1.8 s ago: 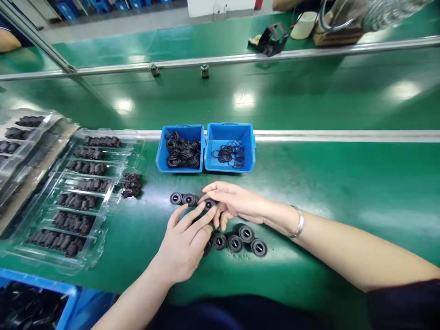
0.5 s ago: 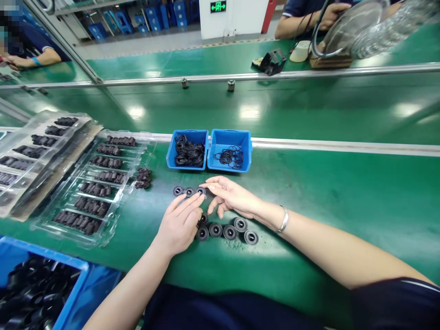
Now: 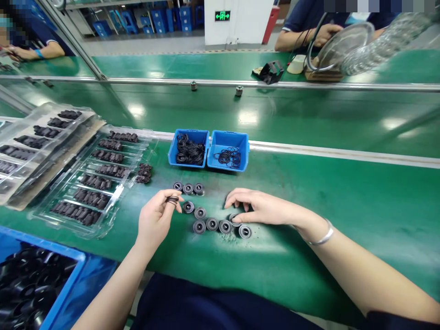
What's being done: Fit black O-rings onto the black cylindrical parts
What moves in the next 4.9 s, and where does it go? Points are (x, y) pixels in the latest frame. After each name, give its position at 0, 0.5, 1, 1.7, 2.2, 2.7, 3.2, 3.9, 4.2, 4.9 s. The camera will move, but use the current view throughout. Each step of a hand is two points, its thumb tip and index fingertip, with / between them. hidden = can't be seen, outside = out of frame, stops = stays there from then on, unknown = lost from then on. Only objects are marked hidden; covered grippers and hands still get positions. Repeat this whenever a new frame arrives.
black cylindrical part: (234, 219) hidden hidden (222, 204) (223, 204) (221, 206) (223, 203) stops
bunch of black O-rings: (173, 200) (200, 201) (206, 203) (201, 207) (210, 227) hidden hidden hidden hidden hidden
left hand: (175, 198)/(180, 194) (201, 200)/(205, 198) (205, 203)/(212, 199) (202, 205)/(206, 203) (208, 222)/(219, 220) (213, 226)/(222, 224) (212, 224)/(221, 225) (216, 229)/(224, 225) (215, 227)/(224, 225) (216, 223)/(226, 220)
right hand: (234, 220)/(227, 209) (209, 199)/(209, 197) (213, 198)/(215, 202) (223, 196)/(228, 202) (224, 199)/(230, 204) (218, 200)/(220, 200) (225, 197)/(216, 198) (222, 198)/(215, 198) (222, 195)/(216, 195) (222, 194)/(219, 194)

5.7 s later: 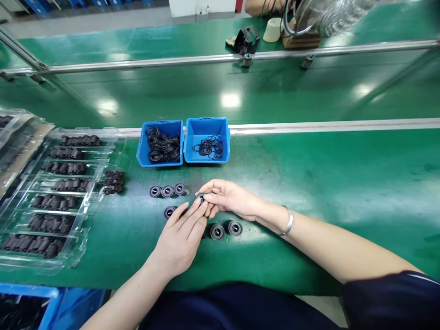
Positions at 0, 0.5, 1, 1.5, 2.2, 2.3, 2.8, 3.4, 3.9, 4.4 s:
black cylindrical part: (202, 199) (192, 189) stops
black cylindrical part: (234, 227) (234, 227) (227, 218) (220, 211) (223, 214) stops
bunch of black O-rings: hidden hidden (185, 222) (189, 217) (215, 214) (216, 214) (199, 213) (215, 244) (216, 248) (216, 249)
black O-ring: hidden hidden hidden hidden hidden hidden (229, 204) (223, 205) (223, 207) (222, 210)
left hand: (198, 227)/(209, 218) (188, 218)/(199, 214) (181, 216)/(192, 214) (188, 214)/(199, 210) (206, 216)/(219, 209) (206, 216)/(219, 209) (196, 213)/(204, 208) (208, 236)/(218, 232) (212, 240)/(222, 234) (213, 238)/(222, 236)
right hand: (203, 197)/(202, 193) (206, 188)/(202, 184) (230, 226)/(225, 215) (224, 207)/(220, 197) (228, 210)/(232, 213) (229, 208)/(233, 211) (228, 201)/(234, 207) (224, 205)/(231, 210) (224, 205)/(226, 204) (217, 204)/(218, 204)

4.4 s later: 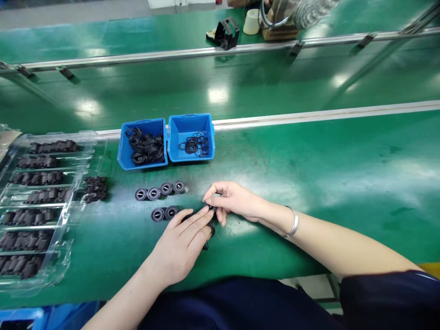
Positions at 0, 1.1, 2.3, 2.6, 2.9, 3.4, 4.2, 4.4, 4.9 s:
black cylindrical part: (211, 209) (210, 201) (211, 203) (210, 203) (211, 204) (195, 186) (188, 186) stops
black cylindrical part: (171, 213) (171, 213) (171, 213) (171, 213) (171, 213) (171, 213) (171, 213) (179, 220) (207, 214)
bunch of black O-rings: (206, 247) hidden hidden hidden hidden hidden (154, 238) (151, 247) (126, 247)
left hand: (202, 236)/(212, 232) (208, 234)/(216, 230) (209, 234)/(219, 226) (206, 236)/(216, 229) (205, 237)/(216, 229) (194, 216)/(203, 210) (146, 235)/(160, 233) (143, 243)/(159, 237) (123, 247)/(136, 242)
right hand: (205, 201)/(206, 201) (211, 192)/(200, 196) (209, 199)/(206, 198) (208, 193)/(205, 198) (208, 195)/(206, 196) (216, 184)/(208, 184) (174, 250)/(160, 229) (175, 244)/(171, 231) (197, 243)/(184, 230)

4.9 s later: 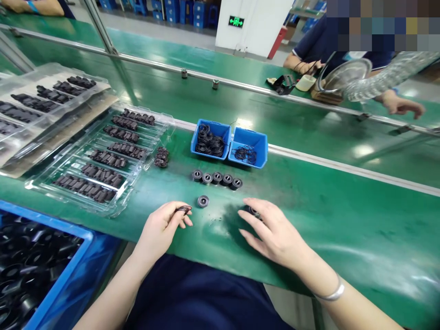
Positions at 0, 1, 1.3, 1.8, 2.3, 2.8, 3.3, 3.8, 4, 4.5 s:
black cylindrical part: (217, 178) (216, 177) (218, 183) (213, 216) (214, 216) (214, 214) (214, 215) (213, 214) (214, 213) (216, 181)
bunch of black O-rings: (184, 210) (179, 210) (173, 212) (206, 242) (205, 244) (206, 241) (210, 242) (213, 246) (212, 245) (209, 242)
left hand: (184, 208)/(190, 211) (176, 211)/(185, 209) (171, 214)/(180, 208) (198, 243)/(205, 236) (198, 242)/(204, 242) (198, 244)/(206, 240) (202, 241)/(207, 242) (204, 249)/(209, 245) (203, 245)/(210, 242) (200, 243)/(209, 240)
right hand: (241, 230)/(236, 214) (214, 181)/(212, 173) (216, 189)/(212, 176) (212, 224)/(207, 205) (212, 222)/(209, 204) (212, 221)/(210, 203) (212, 221)/(210, 203) (213, 219)/(210, 201) (215, 219)/(210, 202) (215, 188)/(213, 178)

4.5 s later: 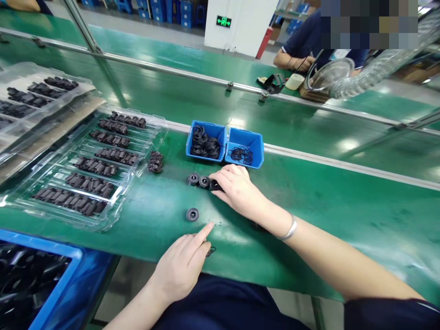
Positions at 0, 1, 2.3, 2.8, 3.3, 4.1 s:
bunch of black O-rings: (210, 250) (211, 251) (188, 236) (168, 234) (180, 241) hidden
left hand: (201, 252)/(210, 247) (201, 252)/(210, 246) (188, 236)/(196, 234) (167, 233)/(177, 225) (174, 239)/(185, 231) (183, 246)/(193, 240)
right hand: (214, 192)/(211, 182) (213, 195)/(212, 174) (196, 235)/(200, 237) (195, 210)/(200, 214) (193, 210)/(198, 214) (190, 209)/(191, 210)

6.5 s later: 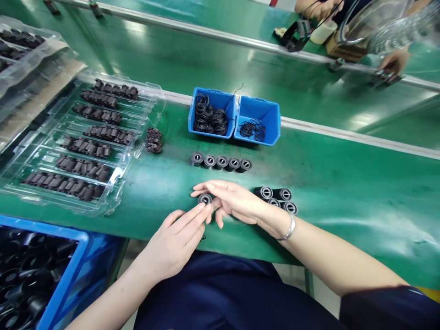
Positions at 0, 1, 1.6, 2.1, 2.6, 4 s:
black cylindrical part: (265, 192) (265, 192) (265, 192) (265, 192) (256, 196) (221, 198)
black cylindrical part: (205, 200) (205, 196) (195, 169) stops
bunch of black O-rings: (203, 237) (205, 233) (195, 202) (195, 201) (199, 209) (215, 226)
left hand: (197, 234)/(207, 225) (197, 231)/(209, 219) (189, 200)/(196, 197) (189, 198)/(196, 197) (197, 210)/(206, 208) (208, 223)/(220, 214)
right hand: (205, 187)/(197, 191) (208, 190)/(199, 191) (227, 206)/(218, 199) (252, 216)/(245, 207) (251, 211)/(252, 189) (227, 195)/(232, 200)

